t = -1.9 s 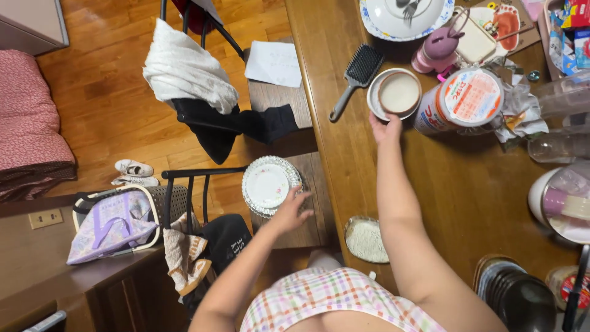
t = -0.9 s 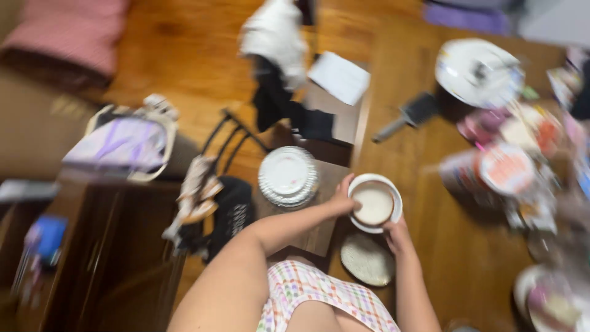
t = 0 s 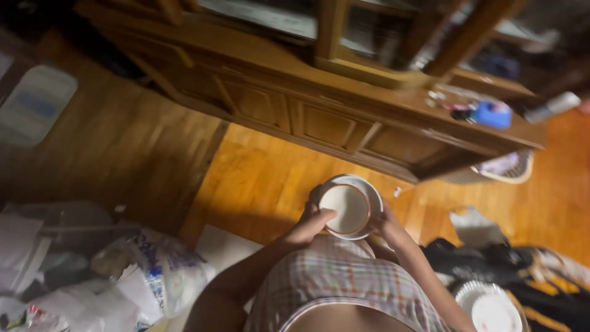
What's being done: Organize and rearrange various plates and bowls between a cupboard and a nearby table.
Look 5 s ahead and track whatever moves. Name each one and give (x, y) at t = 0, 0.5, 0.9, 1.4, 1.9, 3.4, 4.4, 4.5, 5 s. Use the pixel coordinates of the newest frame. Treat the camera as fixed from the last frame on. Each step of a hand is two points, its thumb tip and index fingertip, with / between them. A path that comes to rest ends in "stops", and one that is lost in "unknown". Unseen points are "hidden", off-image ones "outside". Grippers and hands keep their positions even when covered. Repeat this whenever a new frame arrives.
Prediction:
cream bowl with brown rim: (345, 208) (270, 143) (246, 72) (219, 21) (213, 17) (208, 7) stops
shallow white bowl: (373, 201) (296, 132) (272, 67) (245, 26) (240, 28) outside stops
stack of small white dishes: hidden hidden hidden hidden hidden outside (271, 25) stops
left hand: (333, 211)/(325, 185) (268, 151)/(253, 140) (247, 86)/(233, 78) (220, 39)/(215, 30) (215, 34)/(216, 28) outside (265, 44)/(272, 35) (266, 44)/(274, 34) (270, 38)/(271, 30)
right hand: (368, 220)/(374, 195) (299, 150)/(299, 129) (274, 84)/(273, 73) (242, 45)/(243, 36) (229, 35)/(235, 30) outside (273, 52)/(293, 41) (274, 53)/(294, 40) (279, 54)/(298, 45)

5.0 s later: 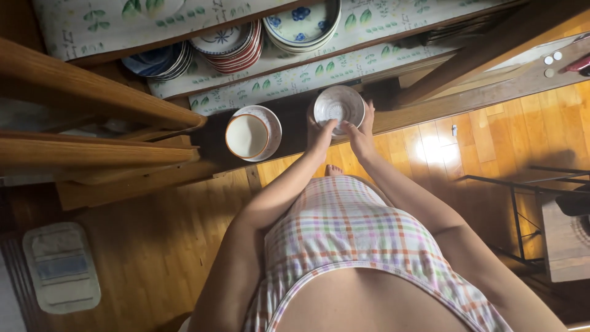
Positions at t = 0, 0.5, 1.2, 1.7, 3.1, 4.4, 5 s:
stack of small white dishes: (339, 110) (349, 103) (337, 108) outside outside stops
stack of small white dishes: hidden hidden (359, 109) (342, 115) (378, 85) outside outside
left hand: (335, 121)/(318, 103) (341, 114)/(327, 89) (325, 119)/(317, 92) (385, 5)/outside (359, 91)/(351, 61) outside (359, 94)/(356, 68)
right hand: (346, 125)/(362, 101) (354, 121)/(372, 94) (361, 118)/(366, 91) (388, 97)/(395, 75) (380, 106)/(400, 79) outside (378, 52)/(396, 32)

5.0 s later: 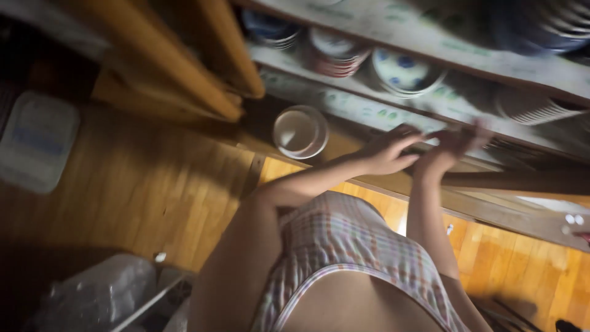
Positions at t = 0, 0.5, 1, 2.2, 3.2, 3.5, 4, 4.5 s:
cream bowl with brown rim: (296, 132) (290, 127) (403, 106) (456, 90) stops
shallow white bowl: (320, 134) (320, 134) (320, 134) (297, 126) outside outside outside hidden
shallow white bowl: hidden hidden hidden hidden (298, 130) (299, 128) (289, 121) (304, 130)
left hand: (416, 153)/(428, 131) (276, 137)/(269, 128) (318, 147)/(316, 127) (273, 132)/(269, 125) (275, 132)/(267, 119) (276, 128)/(271, 121) (266, 127)/(258, 122) (265, 131)/(255, 137)
right hand: (450, 129)/(473, 121) (309, 129)/(313, 125) (416, 127)/(421, 120) (320, 135)/(326, 127) outside outside (306, 102)/(314, 80) (328, 114)/(328, 96)

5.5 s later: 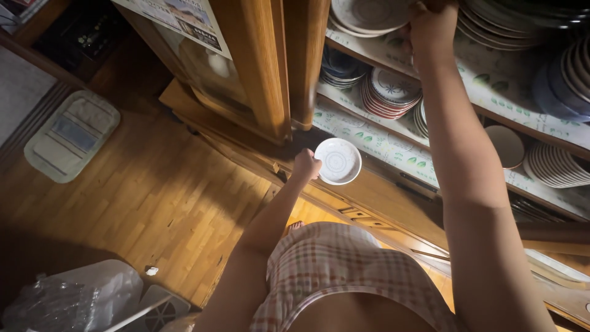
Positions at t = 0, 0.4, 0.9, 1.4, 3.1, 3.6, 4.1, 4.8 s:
shallow white bowl: (337, 160) (343, 150) (368, 153) (400, 55) (363, 20) hidden hidden hidden
shallow white bowl: hidden hidden (335, 178) (336, 161) (372, 103) (373, 11) (368, 10) (368, 10)
shallow white bowl: hidden hidden hidden hidden (341, 163) (337, 161) (337, 160) (364, 128)
left hand: (318, 160)/(314, 156) (319, 158)/(315, 153) (331, 154)/(327, 158) (319, 161)/(313, 148) (327, 131)/(321, 126) (318, 163)/(313, 155) (318, 157)/(315, 152) (327, 145)/(317, 146)
right hand: (413, 3)/(411, 5) (399, 38)/(403, 34) (391, 138)/(395, 132) (430, 65)/(447, 36) (400, 111)/(413, 101) outside/(413, 14) unknown

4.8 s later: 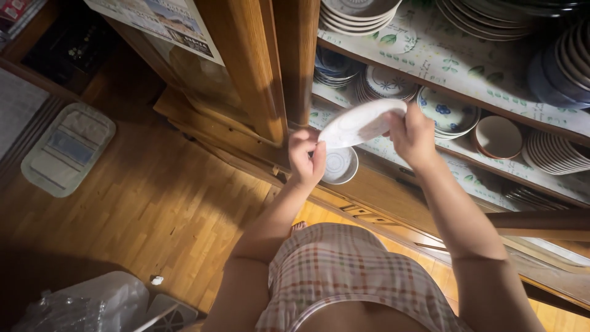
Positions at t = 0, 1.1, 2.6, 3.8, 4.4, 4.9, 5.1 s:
shallow white bowl: (361, 124) outside hidden hidden hidden hidden hidden
shallow white bowl: (339, 165) (350, 143) outside hidden hidden hidden hidden
left hand: (325, 143)/(315, 144) (327, 154)/(320, 142) (317, 167)/(316, 154) outside outside outside outside
right hand: (387, 119)/(393, 104) outside (410, 14)/(410, 19) outside outside outside outside

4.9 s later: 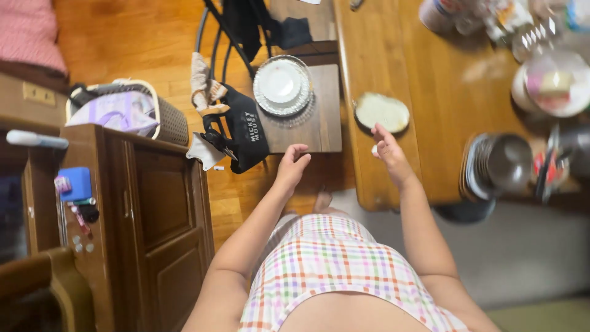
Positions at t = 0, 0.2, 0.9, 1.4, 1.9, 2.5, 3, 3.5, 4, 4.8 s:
white floral plates: (280, 83) (280, 83) (280, 83) (288, 93) (289, 81) (292, 86) (309, 84) (298, 145) (252, 266) outside
left hand: (307, 155)/(306, 147) (305, 146)/(302, 139) (288, 107)/(284, 103) (281, 104)/(275, 104) (285, 94)/(272, 97) (284, 95)/(272, 99) (293, 91)/(282, 90) (289, 158)/(269, 157) (255, 287)/(239, 296) outside
right hand: (382, 142)/(378, 125) (360, 119)/(354, 109) (304, 94)/(305, 96) (304, 94)/(310, 89) (298, 85)/(310, 76) (301, 83)/(306, 80) (322, 84)/(326, 80) (307, 131)/(300, 122) (258, 245)/(242, 238) outside

